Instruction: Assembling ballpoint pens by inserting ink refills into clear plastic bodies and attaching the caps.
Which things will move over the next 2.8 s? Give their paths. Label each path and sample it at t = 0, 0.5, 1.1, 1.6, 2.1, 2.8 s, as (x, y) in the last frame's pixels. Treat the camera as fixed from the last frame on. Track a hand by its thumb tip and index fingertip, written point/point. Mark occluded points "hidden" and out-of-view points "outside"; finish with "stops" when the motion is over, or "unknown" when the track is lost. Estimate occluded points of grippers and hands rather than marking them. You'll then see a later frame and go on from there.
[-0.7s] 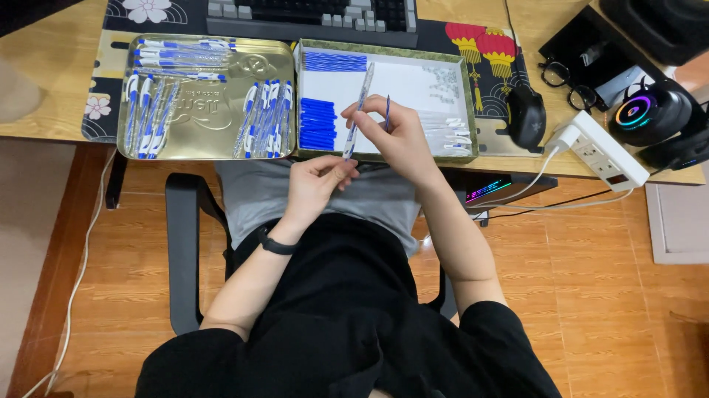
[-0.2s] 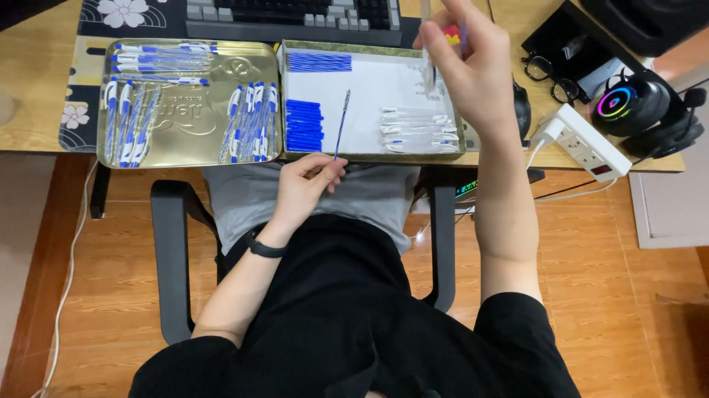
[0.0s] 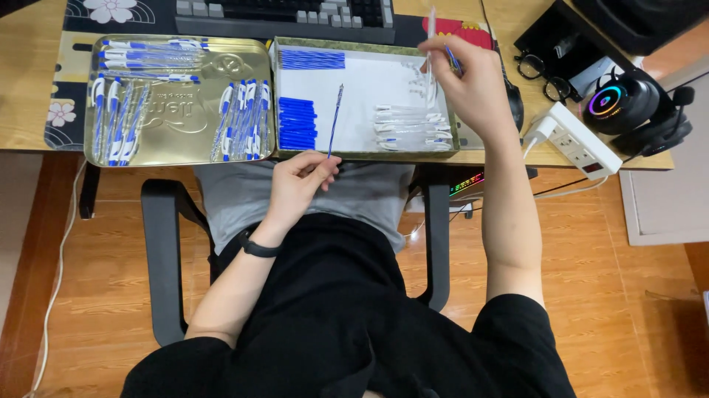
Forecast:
clear plastic pen barrel: (430, 53) (417, 130) hidden hidden hidden hidden
thin blue ink refill: (335, 123) (343, 126) (346, 127) (357, 148) (350, 133) (354, 136)
slim blue pen cap piece: (453, 60) (434, 128) (429, 118) (408, 114) (414, 52) (404, 62)
left hand: (335, 161)/(340, 163) (339, 164)/(344, 169) (340, 163)/(344, 167) (347, 170)/(349, 170) (343, 168)/(345, 173) (345, 172)/(347, 177)
right hand: (433, 53)/(419, 53) (437, 140)/(431, 129) (419, 128)/(415, 114) (369, 134)/(364, 126) (403, 68)/(403, 75) (417, 68)/(422, 76)

